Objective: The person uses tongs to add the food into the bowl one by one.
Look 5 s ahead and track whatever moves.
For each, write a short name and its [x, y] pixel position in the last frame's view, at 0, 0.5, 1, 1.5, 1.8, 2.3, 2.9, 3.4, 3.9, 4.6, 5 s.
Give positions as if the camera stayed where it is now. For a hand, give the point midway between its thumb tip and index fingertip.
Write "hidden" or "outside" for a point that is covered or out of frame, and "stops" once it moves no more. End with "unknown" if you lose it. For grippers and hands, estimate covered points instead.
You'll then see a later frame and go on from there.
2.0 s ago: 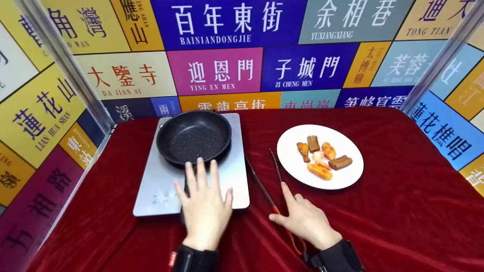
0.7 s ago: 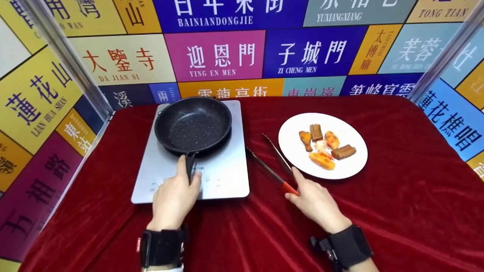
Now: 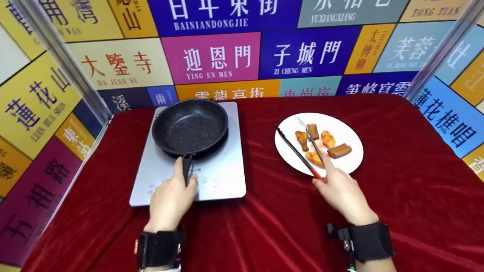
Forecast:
metal tongs with red handles: [316, 165] [322, 164] [320, 166] [317, 168] [314, 167] [310, 167] [312, 174] [308, 169] [300, 168] [275, 164] [256, 165]
orange-brown chicken drumstick: [302, 139] [302, 139] [302, 139] [302, 139] [297, 139] [289, 141] [288, 144] [286, 140] [275, 137] [249, 130] [225, 131]
right hand: [321, 163] [332, 165] [330, 167] [325, 169] [320, 172] [317, 169] [317, 178] [314, 174] [306, 172] [281, 168] [261, 168]

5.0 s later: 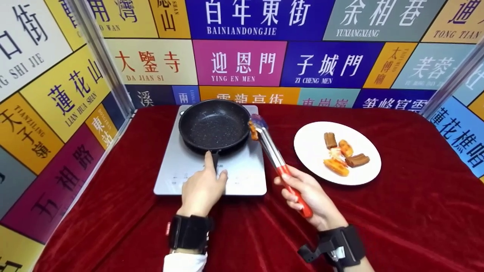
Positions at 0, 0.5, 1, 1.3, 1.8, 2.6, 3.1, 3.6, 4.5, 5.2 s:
metal tongs with red handles: [280, 165] [263, 160] [248, 160] [243, 158] [234, 152] [224, 145] [219, 147] [222, 149] [241, 158] [287, 152]
orange-brown chicken drumstick: [253, 130] [236, 129] [218, 131] [210, 133] [201, 137] stops
right hand: [285, 167] [269, 166] [255, 165] [250, 162] [240, 155] [230, 149] [227, 153] [229, 151] [254, 163] [298, 160]

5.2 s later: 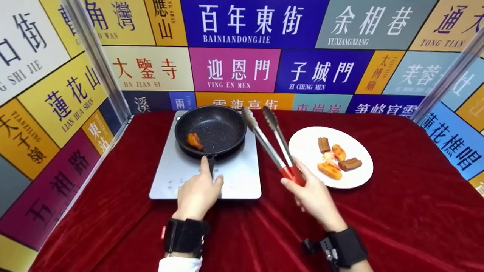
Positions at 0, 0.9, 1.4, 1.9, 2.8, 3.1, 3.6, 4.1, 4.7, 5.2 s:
metal tongs with red handles: [281, 156] [326, 166] [328, 167] [334, 171] [333, 172] [333, 173] [336, 172] [342, 172] [337, 174] [331, 172]
brown pork rib piece: [324, 144] [324, 144] [324, 144] [324, 144] [324, 144] [322, 145] [322, 144] [321, 144] [311, 143] [305, 142]
right hand: [292, 164] [333, 168] [334, 168] [341, 171] [340, 173] [339, 175] [340, 173] [348, 176] [343, 178] [338, 176]

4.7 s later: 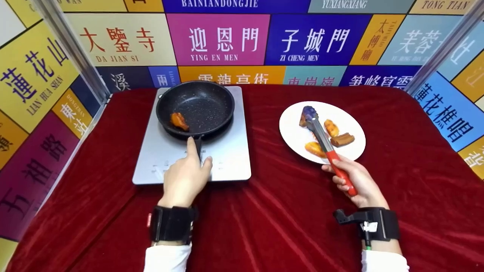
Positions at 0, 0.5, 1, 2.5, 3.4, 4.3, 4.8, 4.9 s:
metal tongs with red handles: [329, 150] [323, 149] [322, 151] [315, 152] [315, 151] [305, 150] [289, 149] [285, 149]
brown pork rib piece: [303, 119] [296, 118] [297, 120] [300, 119] [297, 118] [282, 110] [260, 105] [256, 106]
right hand: [335, 154] [330, 153] [328, 155] [321, 155] [320, 158] [311, 155] [297, 157] [294, 157]

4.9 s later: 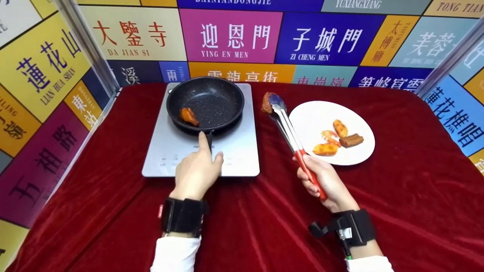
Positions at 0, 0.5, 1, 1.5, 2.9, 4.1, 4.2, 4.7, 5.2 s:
metal tongs with red handles: [295, 147] [283, 148] [270, 152] [251, 148] [226, 124] [218, 123] stops
brown pork rib piece: [267, 103] [248, 101] [232, 106] [215, 103] [194, 95] [188, 100] [188, 100] [189, 102] [193, 107]
right hand: [304, 156] [292, 158] [279, 162] [261, 158] [234, 130] [225, 129] stops

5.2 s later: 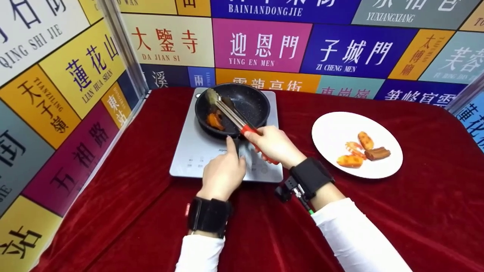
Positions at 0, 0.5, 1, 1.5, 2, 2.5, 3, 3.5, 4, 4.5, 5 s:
metal tongs with red handles: [244, 128] [249, 130] [261, 135] [281, 147] [321, 158] [349, 164] [375, 169] [383, 171] [385, 173] [387, 171] [392, 169]
right hand: [253, 137] [259, 138] [270, 142] [292, 158] [333, 173] [355, 175] [378, 178] [390, 180] [392, 179] [397, 178] [404, 173]

